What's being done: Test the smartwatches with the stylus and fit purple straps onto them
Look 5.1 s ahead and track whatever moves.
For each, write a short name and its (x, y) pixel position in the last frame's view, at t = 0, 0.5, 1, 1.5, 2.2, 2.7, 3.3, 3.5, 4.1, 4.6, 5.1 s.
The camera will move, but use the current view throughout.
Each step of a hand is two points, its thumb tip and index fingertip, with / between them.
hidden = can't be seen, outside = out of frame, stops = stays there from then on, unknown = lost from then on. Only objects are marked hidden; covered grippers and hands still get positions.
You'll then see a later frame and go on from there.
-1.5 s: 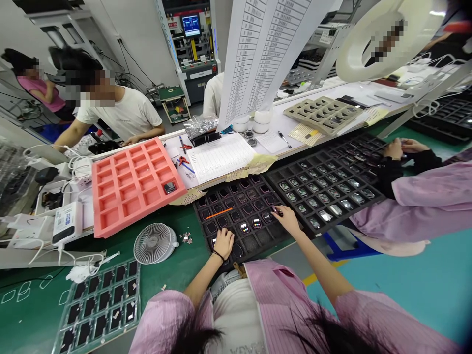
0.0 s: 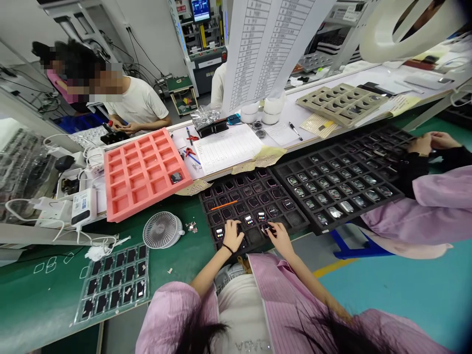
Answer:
purple smartwatch: (271, 230) (253, 238) (233, 247) (229, 250) (235, 239) (233, 229) (230, 225) (229, 226) (227, 232) (257, 216) (243, 220)
left hand: (240, 233)/(242, 224) (245, 246)/(248, 237) (238, 250)/(239, 239) (228, 259)/(232, 247) (195, 234)/(194, 234) (208, 227)/(208, 229) (223, 226)/(225, 226) (221, 225)/(226, 229) (219, 230)/(226, 226) (195, 235)/(194, 234) (220, 224)/(220, 220)
right hand: (268, 229)/(266, 223) (260, 239)/(254, 234) (249, 243)/(244, 239) (236, 247)/(231, 243) (232, 233)/(229, 230) (233, 223)/(226, 221) (230, 222)/(223, 213) (228, 223)/(222, 213) (225, 228)/(217, 221) (257, 213)/(252, 206) (243, 216)/(237, 208)

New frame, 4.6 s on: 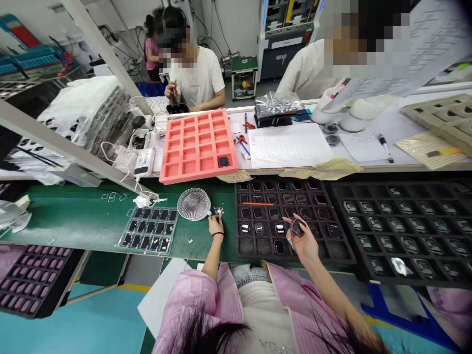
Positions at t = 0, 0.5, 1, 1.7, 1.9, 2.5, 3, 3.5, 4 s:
purple smartwatch: (296, 227) (281, 225) (281, 226) (278, 222) (278, 219) (276, 230) (277, 239) (304, 235) (343, 248)
purple smartwatch: hidden hidden hidden hidden hidden (260, 231) (261, 236) (286, 243) (286, 243)
left hand: (220, 217)/(220, 216) (253, 219)/(253, 215) (276, 223)/(274, 222) (269, 225)/(275, 215) (274, 232)/(276, 214) (274, 240)/(279, 222) (276, 248)/(282, 228) (281, 235)/(285, 225) (317, 240)/(314, 229)
right hand: (299, 224)/(294, 215) (283, 221)/(277, 210) (281, 221)/(276, 211) (282, 219)/(280, 206) (278, 217)/(280, 203) (274, 234)/(268, 221) (274, 243)/(270, 230) (306, 236)/(306, 229) (340, 247)/(341, 244)

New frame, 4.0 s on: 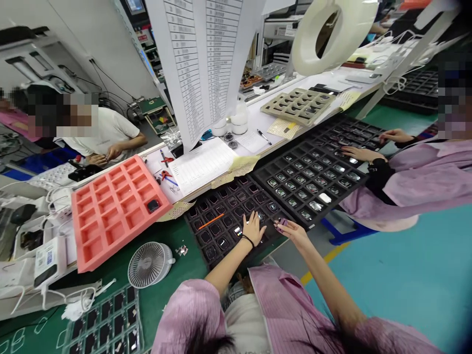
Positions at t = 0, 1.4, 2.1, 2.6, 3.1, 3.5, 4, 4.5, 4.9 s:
purple smartwatch: (281, 223) (288, 220) (280, 231) (276, 238) (265, 241) (243, 258) (231, 264) hidden hidden
purple smartwatch: (252, 244) (252, 244) hidden hidden hidden (239, 262) (222, 270) stops
left hand: (266, 227)/(262, 218) (256, 229)/(257, 222) (251, 252)/(252, 241) (244, 264)/(248, 250) (239, 269)/(245, 259) (245, 269)/(242, 248) (231, 277)/(223, 261) (213, 230)/(214, 225) (209, 228)/(213, 225)
right hand: (278, 224)/(279, 220) (287, 222)/(286, 218) (279, 232)/(279, 227) (275, 239)/(275, 234) (264, 244)/(264, 237) (243, 262)/(240, 253) (228, 256)/(228, 260) (230, 256)/(222, 249) (232, 260)/(222, 253)

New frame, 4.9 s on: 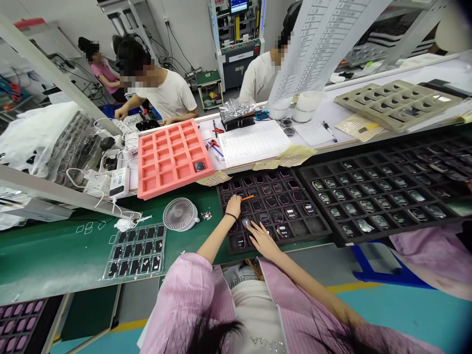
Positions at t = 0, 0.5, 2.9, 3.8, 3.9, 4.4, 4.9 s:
orange stylus: (241, 200) (238, 242) (209, 221) (234, 223) (236, 221) stops
purple smartwatch: (246, 223) (247, 222) (234, 215) (245, 216) (244, 214) stops
left hand: (237, 202)/(241, 201) (247, 250)/(239, 238) (213, 216)/(214, 225) (236, 219)/(240, 228) (238, 216)/(242, 227) stops
right hand: (251, 236)/(244, 228) (248, 223)/(244, 222) (230, 213)/(231, 215) (241, 209)/(242, 211) (240, 206)/(241, 209) stops

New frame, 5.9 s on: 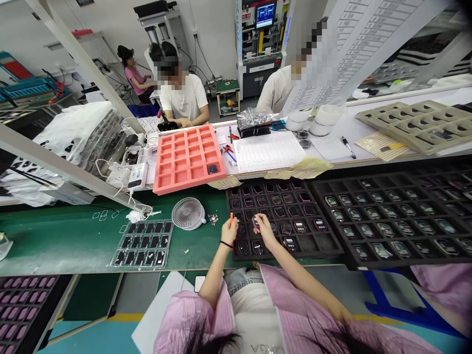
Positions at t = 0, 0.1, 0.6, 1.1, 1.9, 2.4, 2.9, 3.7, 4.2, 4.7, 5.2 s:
orange stylus: (222, 224) (220, 223) (235, 230) (252, 228) (250, 224) (250, 224) (235, 218) (234, 218) (263, 223) stops
purple smartwatch: hidden hidden (272, 227) (263, 220) (259, 216) (265, 216) (270, 216) (270, 227) stops
purple smartwatch: hidden hidden hidden hidden hidden hidden hidden (286, 226) (272, 218) stops
right hand: (253, 217)/(254, 219) (254, 219)/(255, 220) (267, 223)/(269, 223) (260, 215)/(260, 217) (256, 209)/(257, 213) unknown

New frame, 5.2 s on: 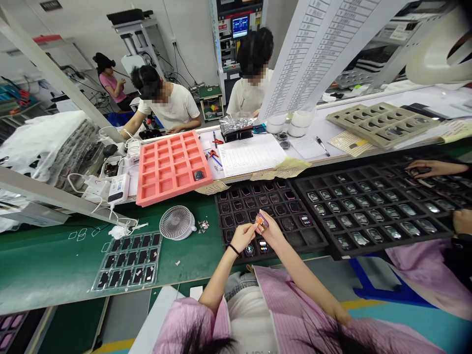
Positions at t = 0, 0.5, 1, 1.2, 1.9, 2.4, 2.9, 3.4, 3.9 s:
orange stylus: (254, 225) (254, 228) (249, 223) (227, 224) (237, 264) (235, 263) (246, 267) (253, 229) (251, 230)
purple smartwatch: (263, 221) (262, 223) (257, 228) (273, 219) (274, 227) (274, 227) (274, 227) hidden hidden
purple smartwatch: hidden hidden hidden (288, 224) (288, 224) (288, 224) (287, 222) (260, 225) (259, 224)
left hand: (258, 223)/(259, 234) (259, 224)/(259, 236) (254, 222)/(252, 233) (232, 221)/(233, 232) (237, 264)/(238, 265) (236, 264)/(238, 264) (248, 267)/(250, 268) (255, 230)/(256, 237) (253, 228)/(254, 240)
right hand: (259, 211)/(261, 217) (259, 213)/(260, 219) (254, 220)/(254, 223) (267, 216)/(268, 218) (252, 262)/(245, 247) (286, 222)/(288, 221) (281, 219)/(288, 220) (256, 216)/(257, 218) (255, 215)/(257, 222)

